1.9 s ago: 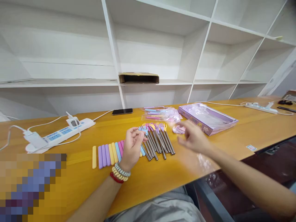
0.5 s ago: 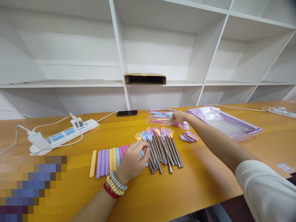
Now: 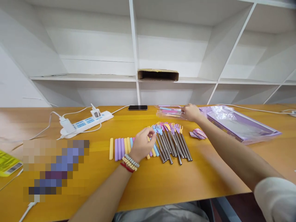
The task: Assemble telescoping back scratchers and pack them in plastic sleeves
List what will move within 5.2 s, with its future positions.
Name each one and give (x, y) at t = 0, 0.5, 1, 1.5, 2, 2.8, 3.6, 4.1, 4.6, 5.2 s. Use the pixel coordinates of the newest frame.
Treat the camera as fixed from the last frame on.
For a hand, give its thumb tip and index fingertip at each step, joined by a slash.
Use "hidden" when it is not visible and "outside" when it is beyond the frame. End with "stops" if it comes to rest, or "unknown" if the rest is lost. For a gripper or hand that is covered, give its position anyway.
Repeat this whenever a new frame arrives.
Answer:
telescoping back scratcher with pink claw: hidden (163, 138) (145, 122) (140, 122) (141, 125) (141, 126) (141, 126) (144, 128) (153, 127) (186, 108)
pink handle grip: hidden (152, 150) (150, 137) (152, 133) (154, 135) (154, 135) (154, 135) (157, 132) (170, 129) (185, 123)
clear plastic sleeve with purple header: hidden (160, 144) (146, 121) (140, 120) (139, 121) (133, 119) (131, 118) (129, 123) (124, 125) (122, 125)
left hand: (154, 134)/(155, 134) (153, 134)/(153, 138) (153, 128)/(152, 127) (151, 127)/(148, 126) (152, 129)/(145, 123) (153, 128)/(145, 127) (150, 125)/(144, 127) (130, 120)/(131, 123) (117, 118)/(118, 121) (117, 121)/(116, 123)
right hand: (182, 114)/(183, 113) (169, 133)/(166, 132) (164, 140)/(163, 141) (162, 138)/(158, 134) (158, 147)/(159, 128) (161, 139)/(160, 139) (159, 141)/(160, 140) (162, 137)/(163, 136) (177, 129)/(179, 134) (181, 127)/(183, 123)

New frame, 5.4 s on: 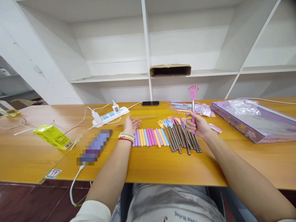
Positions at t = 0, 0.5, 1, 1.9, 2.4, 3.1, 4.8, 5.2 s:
telescoping back scratcher with pink claw: (193, 108) (184, 116) (177, 121) (167, 113) (168, 113) (169, 118) (173, 117) (172, 117)
pink handle grip: (193, 124) (182, 132) (165, 124) (119, 120) (109, 119) (107, 122) (151, 121) (110, 122)
left hand: (132, 116)/(133, 117) (157, 118)/(157, 121) (164, 125)/(166, 123) (126, 113)/(124, 119) (112, 114)/(111, 120) (104, 112)/(104, 115) (152, 119)/(148, 126) (114, 116)/(110, 124)
right hand: (189, 114)/(189, 118) (180, 119)/(180, 123) (184, 117)/(180, 119) (223, 103)/(223, 110) unknown

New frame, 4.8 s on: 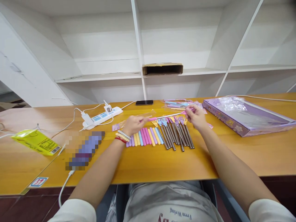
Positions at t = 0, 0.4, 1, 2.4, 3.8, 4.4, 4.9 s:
telescoping back scratcher with pink claw: (166, 116) (165, 116) (164, 116) (161, 124) (160, 118) (160, 119) (161, 123)
pink handle grip: (145, 120) (102, 124) (102, 122) (148, 127) (105, 122) (104, 123) (149, 125)
left hand: (146, 119)/(142, 126) (106, 117)/(101, 126) (98, 115)/(100, 124) (151, 124)/(143, 132) (102, 115)/(101, 124) (101, 119)/(102, 123) (148, 122)/(141, 129)
right hand: (187, 109)/(188, 110) (224, 105)/(228, 106) (220, 107)/(221, 108) (171, 121)/(171, 120) unknown

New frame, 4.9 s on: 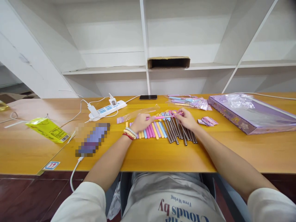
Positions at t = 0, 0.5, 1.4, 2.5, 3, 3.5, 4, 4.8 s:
telescoping back scratcher with pink claw: (165, 117) (169, 113) (184, 116) (208, 117) (215, 106) (225, 95) (226, 83) (235, 87)
pink handle grip: (153, 118) (156, 118) (170, 120) (183, 131) (168, 121) (152, 114) (165, 118) (168, 122)
left hand: (152, 116)/(145, 122) (158, 121)/(156, 121) (174, 122)/(171, 121) (185, 144)/(178, 135) (164, 123)/(161, 125) (155, 115)/(153, 117) (167, 119)/(165, 121) (178, 124)/(169, 124)
right hand: (177, 113)/(179, 113) (179, 110)/(181, 105) (175, 113)/(176, 118) (189, 117)/(207, 122) (256, 85)/(261, 98) (278, 77)/(268, 83) (177, 99)/(181, 111) (175, 107)/(184, 114)

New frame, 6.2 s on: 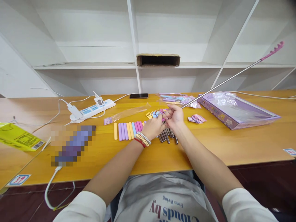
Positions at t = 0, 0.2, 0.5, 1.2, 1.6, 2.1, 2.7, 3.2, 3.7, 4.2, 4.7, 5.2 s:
telescoping back scratcher with pink claw: (221, 84) (230, 79) (233, 78) (210, 81) (224, 82) (235, 86) (245, 74) (212, 91) (212, 91) (204, 102) (203, 102) (218, 94)
pink handle grip: (160, 121) (162, 122) (164, 120) (162, 119) (163, 121) (160, 119) (136, 104) (129, 106) (136, 115) (103, 135) (109, 132) (109, 132)
left hand: (169, 124)/(162, 120) (170, 123)/(162, 119) (170, 121)/(161, 120) (168, 124)/(163, 119) (169, 122)/(162, 120) (174, 122)/(162, 125) (145, 103)/(146, 108) (140, 113)/(141, 110) (144, 119)/(147, 115) (116, 125)/(108, 128) (119, 121)/(114, 128) (161, 123)/(160, 120)
right hand: (169, 106)/(176, 112) (169, 106)/(177, 112) (171, 105)/(178, 110) (174, 104)/(176, 109) (171, 105)/(178, 111) (188, 96)/(192, 106) (210, 95)/(216, 102) (200, 101)/(200, 106) (195, 104)/(196, 108) (197, 104)/(199, 109) (197, 104)/(198, 109) (178, 108)/(174, 117)

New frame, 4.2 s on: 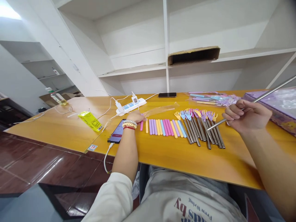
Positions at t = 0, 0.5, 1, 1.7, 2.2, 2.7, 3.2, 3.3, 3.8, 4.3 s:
telescoping back scratcher with pink claw: (254, 101) (253, 101) (284, 89) (195, 106) (187, 108) (191, 118) (195, 116) (196, 116) (209, 114) (201, 125)
left hand: (147, 119)/(141, 121) (150, 116)/(145, 121) (191, 122)/(190, 119) (154, 109)/(151, 107) (142, 103)/(141, 107) (179, 116)/(169, 123) (182, 125)/(175, 130) (185, 127)/(178, 132) (172, 113)/(169, 115) (144, 119)/(140, 123)
right hand: (244, 103)/(245, 109) (244, 103)/(243, 109) (215, 106)/(207, 116) (290, 93)/(291, 95) outside/(283, 84) (214, 113)/(199, 106) (206, 111)/(209, 108) (204, 111)/(206, 110) (206, 110)/(203, 110) (197, 119)/(197, 118)

